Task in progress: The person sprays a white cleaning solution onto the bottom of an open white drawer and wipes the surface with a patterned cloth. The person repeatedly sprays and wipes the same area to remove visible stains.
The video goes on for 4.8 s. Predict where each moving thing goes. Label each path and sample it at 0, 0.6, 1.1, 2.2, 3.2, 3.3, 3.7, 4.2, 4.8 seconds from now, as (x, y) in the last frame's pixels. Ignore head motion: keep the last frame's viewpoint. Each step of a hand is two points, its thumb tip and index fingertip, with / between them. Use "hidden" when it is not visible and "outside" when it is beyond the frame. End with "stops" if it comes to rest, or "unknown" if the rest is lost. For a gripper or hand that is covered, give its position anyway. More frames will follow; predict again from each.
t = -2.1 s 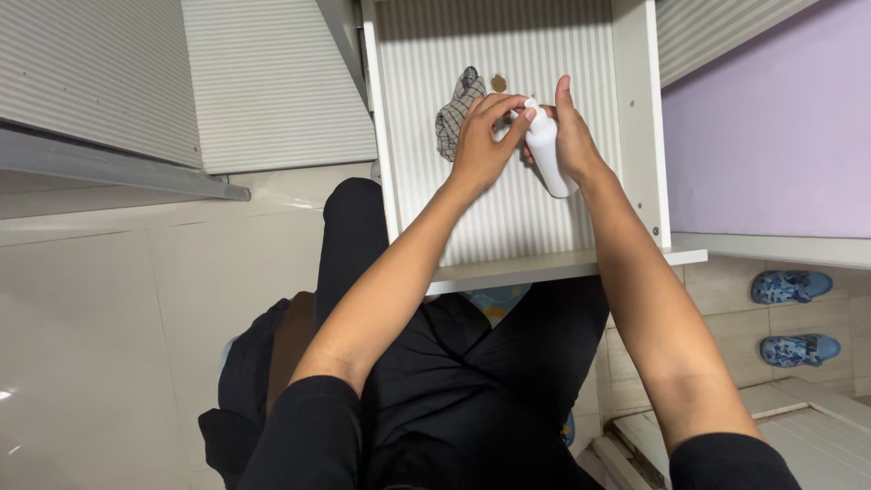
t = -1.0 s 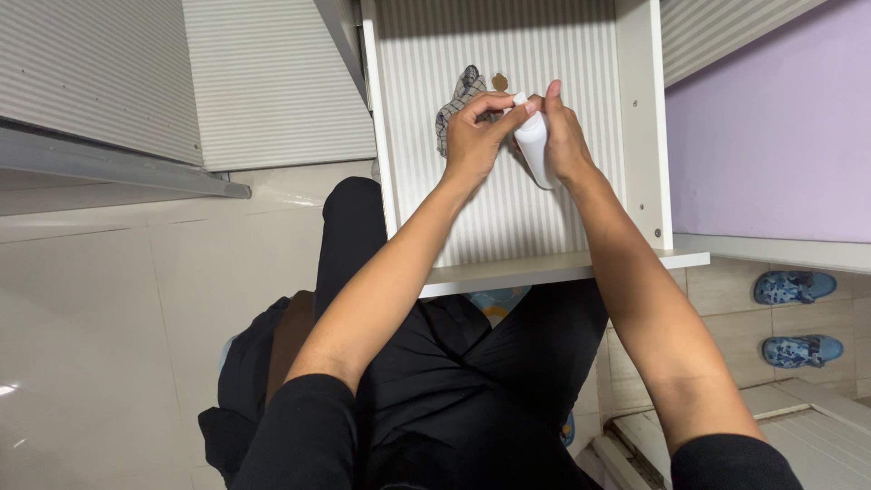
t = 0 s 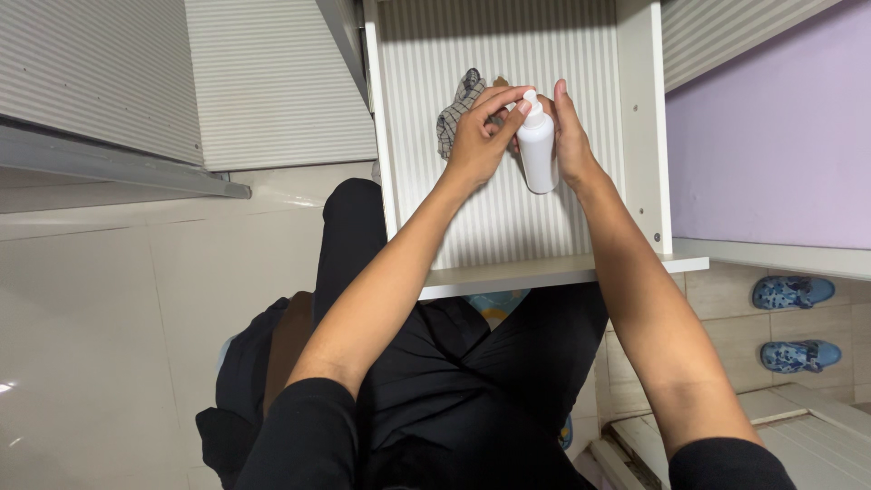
white spray bottle: (538, 144) (539, 139) (538, 138) (539, 139) (568, 154) (578, 155) (587, 158) (537, 142) (418, 108)
gray checkered cloth: (456, 112) (456, 112) (456, 112) (456, 112) (480, 114) (483, 113) (479, 109) (468, 122) (463, 93)
left hand: (528, 108)/(534, 92) (527, 107)/(534, 88) (528, 108)/(531, 90) (541, 120)/(526, 96) (494, 110)/(465, 82) (492, 124)/(466, 86) (496, 152)/(490, 93) (553, 174)/(513, 112) (431, 142)/(401, 79)
right hand: (564, 82)/(509, 115) (567, 81)/(519, 115) (567, 82)/(521, 117) (577, 83)/(524, 114) (571, 77)/(552, 118) (582, 80)/(563, 120) (588, 87)/(571, 121) (572, 63)/(527, 102) (449, 131)/(449, 100)

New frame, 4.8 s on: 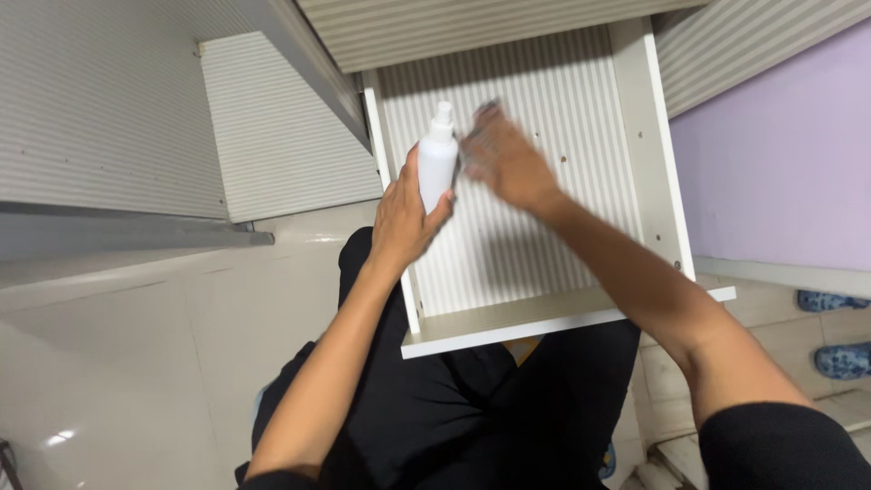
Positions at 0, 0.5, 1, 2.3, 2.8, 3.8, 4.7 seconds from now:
white spray bottle: (437, 163) (421, 158) (430, 164) (422, 180) (423, 171) (419, 164) (406, 162)
gray checkered cloth: (479, 139) (472, 190) (474, 217) (509, 258) (497, 188) (477, 257) (532, 193)
left hand: (452, 194)/(417, 139) (441, 187)/(400, 138) (442, 194)/(410, 143) (440, 206)/(398, 162) (442, 195)/(396, 157) (441, 188)/(393, 152) (430, 181)/(380, 148)
right hand: (469, 176)/(466, 144) (485, 192)/(491, 173) (489, 235)/(469, 218) (527, 293)/(490, 266) (495, 215)/(484, 166) (487, 275)/(459, 258) (551, 216)/(524, 196)

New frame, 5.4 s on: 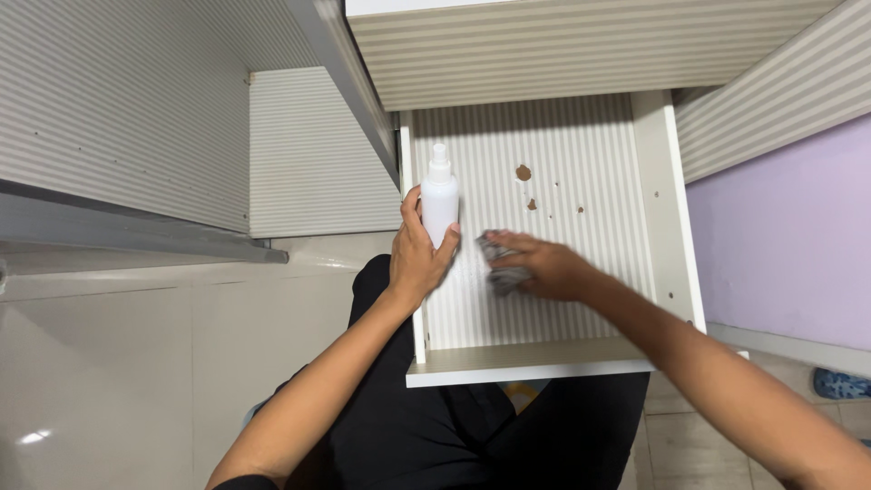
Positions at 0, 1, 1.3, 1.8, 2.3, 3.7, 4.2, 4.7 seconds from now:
white spray bottle: (440, 200) (450, 211) (452, 211) (451, 213) (451, 210) (454, 235) (432, 231) (311, 276)
gray checkered cloth: (502, 265) (565, 217) (502, 279) (592, 292) (587, 280) (549, 287) (482, 294) (483, 286)
left hand: (454, 225)/(419, 186) (462, 237)/(431, 194) (465, 237)/(434, 194) (465, 238)/(434, 195) (465, 236)/(433, 194) (469, 255)/(434, 220) (454, 252)/(414, 224) (332, 296)/(311, 269)
right hand: (512, 288)/(491, 269) (566, 248)/(566, 217) (513, 309)/(492, 284) (558, 317)/(564, 305) (587, 267)/(599, 262) (552, 270)/(560, 262) (485, 310)/(472, 263) (467, 309)/(485, 256)

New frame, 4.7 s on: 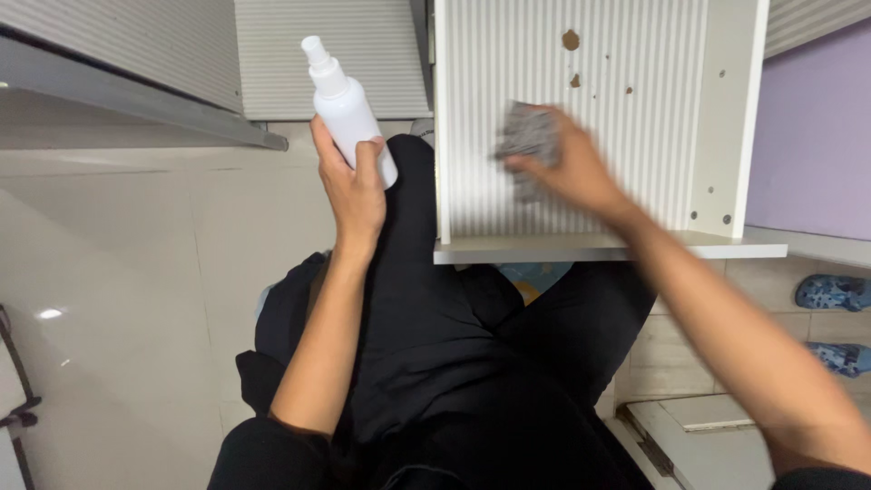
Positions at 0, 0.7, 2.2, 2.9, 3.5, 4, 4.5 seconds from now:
white spray bottle: (346, 114) (349, 126) (419, 105) (477, 113) (430, 112) (472, 100) (564, 86)
gray checkered cloth: (528, 143) (459, 60) (556, 205) (524, 217) (693, 179) (544, 189) (726, 164)
left hand: (370, 138)/(344, 108) (371, 154)/(343, 116) (439, 138)/(414, 93) (488, 152)/(474, 95) (443, 149)/(425, 97) (483, 136)/(465, 76) (586, 102)/(573, 58)
right hand: (511, 166)/(531, 112) (435, 54)/(469, 50) (544, 224)/(562, 225) (496, 228)/(549, 200) (674, 178)/(714, 206) (523, 185)/(553, 196) (713, 139)/(719, 163)

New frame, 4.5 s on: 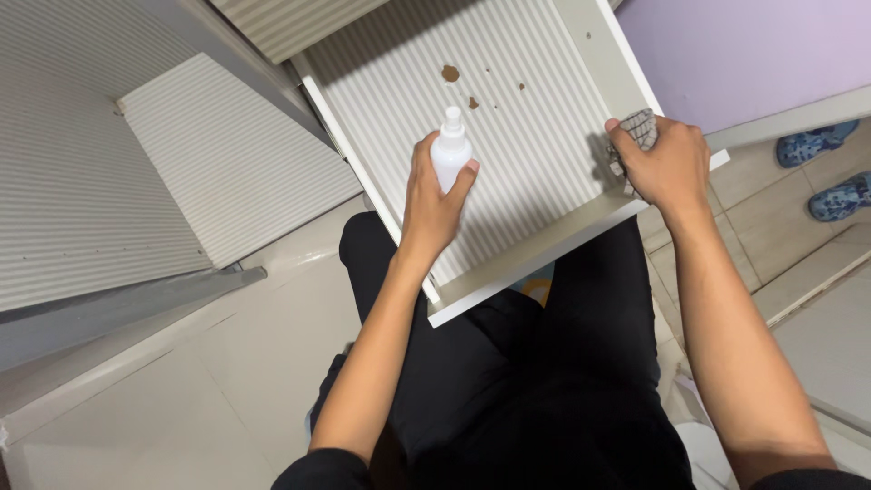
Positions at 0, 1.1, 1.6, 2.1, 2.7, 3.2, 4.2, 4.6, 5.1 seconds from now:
white spray bottle: (450, 154) (468, 124) (469, 122) (454, 121) (428, 124) (437, 124) (397, 144) (367, 143) (388, 143)
gray checkered cloth: (634, 139) (644, 130) (641, 131) (550, 28) (469, 65) (605, 126) (514, 46) (425, 121) (464, 73)
left hand: (476, 159)/(446, 126) (479, 134)/(473, 83) (486, 121)/(475, 78) (470, 122)/(450, 82) (450, 112)/(418, 75) (459, 116)/(430, 74) (424, 132)/(378, 97) (396, 127)/(341, 94) (417, 133)/(369, 93)
right hand: (609, 126)/(629, 137) (617, 116)/(634, 133) (615, 123)/(633, 137) (536, 23)/outside (477, 114)/(456, 71) (594, 162)/(584, 127) (500, 80)/(491, 48) (430, 166)/(413, 159) (454, 91)/(443, 92)

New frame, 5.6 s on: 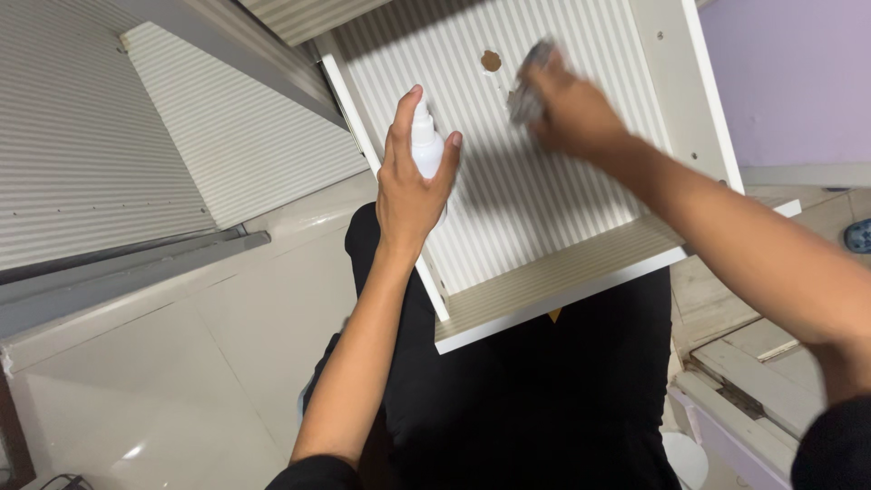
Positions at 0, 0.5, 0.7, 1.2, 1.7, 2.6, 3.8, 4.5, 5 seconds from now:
white spray bottle: (427, 147) (430, 146) (430, 146) (435, 152) (442, 157) (440, 157) (436, 154) stops
gray checkered cloth: (532, 82) (574, 85) (581, 50) (585, 95) (576, 92) (495, 159) (544, 114) (538, 98) (549, 89)
left hand: (458, 137)/(413, 86) (462, 138)/(419, 87) (461, 138)/(419, 87) (466, 144)/(422, 91) (468, 149)/(429, 94) (465, 151)/(425, 96) stops
right hand: (544, 122)/(532, 80) (575, 102)/(574, 58) (583, 72)/(583, 29) (583, 98)/(589, 63) (578, 102)/(580, 60) (513, 203)/(490, 175) (577, 71)/(542, 75) (538, 98)/(571, 29) (575, 64)/(572, 59)

